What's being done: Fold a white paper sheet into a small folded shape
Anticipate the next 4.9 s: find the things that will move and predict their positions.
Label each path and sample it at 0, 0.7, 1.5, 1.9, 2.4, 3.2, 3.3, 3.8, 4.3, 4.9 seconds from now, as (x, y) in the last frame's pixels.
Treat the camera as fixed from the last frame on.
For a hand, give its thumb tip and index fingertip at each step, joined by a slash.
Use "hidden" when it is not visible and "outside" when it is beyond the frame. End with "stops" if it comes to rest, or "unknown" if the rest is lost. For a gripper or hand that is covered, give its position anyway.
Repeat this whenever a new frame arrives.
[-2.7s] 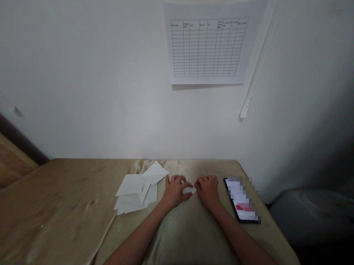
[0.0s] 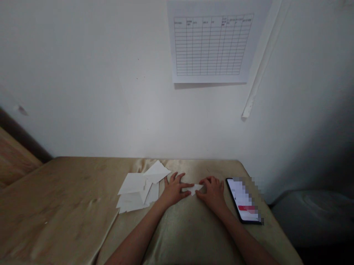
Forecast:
right hand: (198, 190)/(201, 184) (196, 193)/(200, 184) (203, 188)/(200, 184) (204, 186)/(201, 184) (205, 185)/(201, 183) (202, 187)/(200, 184) (200, 189)/(200, 184) (195, 193)/(197, 185) stops

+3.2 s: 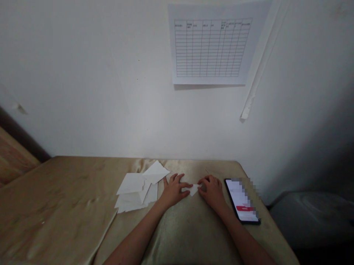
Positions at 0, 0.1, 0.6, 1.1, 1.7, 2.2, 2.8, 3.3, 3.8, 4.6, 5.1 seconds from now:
left hand: (189, 194)/(192, 186) (189, 194)/(192, 186) (190, 193)/(192, 187) (190, 191)/(191, 185) (187, 188)/(189, 184) (184, 185)/(187, 183) (182, 184)/(186, 179) (181, 183)/(187, 178) (182, 182)/(187, 177) (185, 187)/(184, 183) (190, 195)/(185, 183)
right hand: (201, 188)/(199, 184) (199, 189)/(199, 185) (194, 194)/(195, 185) (195, 192)/(196, 187) (195, 193)/(196, 187) (196, 193)/(196, 187) (195, 193)/(196, 187) (195, 193)/(196, 187) (196, 193)/(196, 187) stops

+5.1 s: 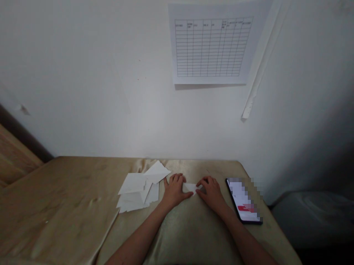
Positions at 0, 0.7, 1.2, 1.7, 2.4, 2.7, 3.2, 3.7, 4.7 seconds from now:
small folded white paper: (192, 188) (193, 189) (193, 189) (195, 181) (194, 186) (195, 185) (196, 187) (195, 187) (194, 191)
left hand: (191, 195)/(186, 183) (190, 193)/(189, 185) (189, 188)/(191, 183) (191, 187)/(192, 185) (192, 187)/(192, 183) (193, 188)/(194, 183) (196, 191)/(194, 179) (192, 190)/(194, 180) (187, 193)/(195, 186)

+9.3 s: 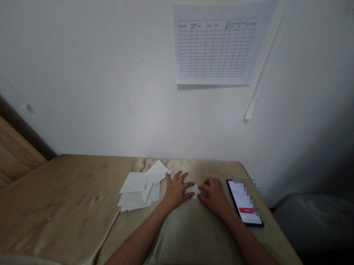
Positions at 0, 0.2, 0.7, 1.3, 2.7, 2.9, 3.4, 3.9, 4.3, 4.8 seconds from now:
left hand: (194, 195)/(195, 184) (193, 195)/(194, 187) (190, 195)/(187, 193) (191, 192)/(193, 185) (190, 190)/(192, 186) (189, 192)/(188, 189) (190, 191)/(189, 185) (190, 192)/(193, 184) stops

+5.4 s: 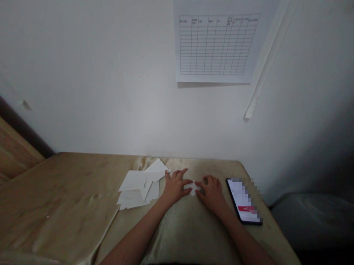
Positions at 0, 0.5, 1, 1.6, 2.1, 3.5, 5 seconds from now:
left hand: (190, 191)/(193, 183) (189, 191)/(186, 189) (193, 196)/(188, 187) (191, 195)/(189, 187) (191, 194)/(189, 188) (190, 195)/(192, 183) (193, 197)/(190, 188)
right hand: (197, 191)/(196, 183) (198, 190)/(201, 189) (199, 189)/(201, 186) stops

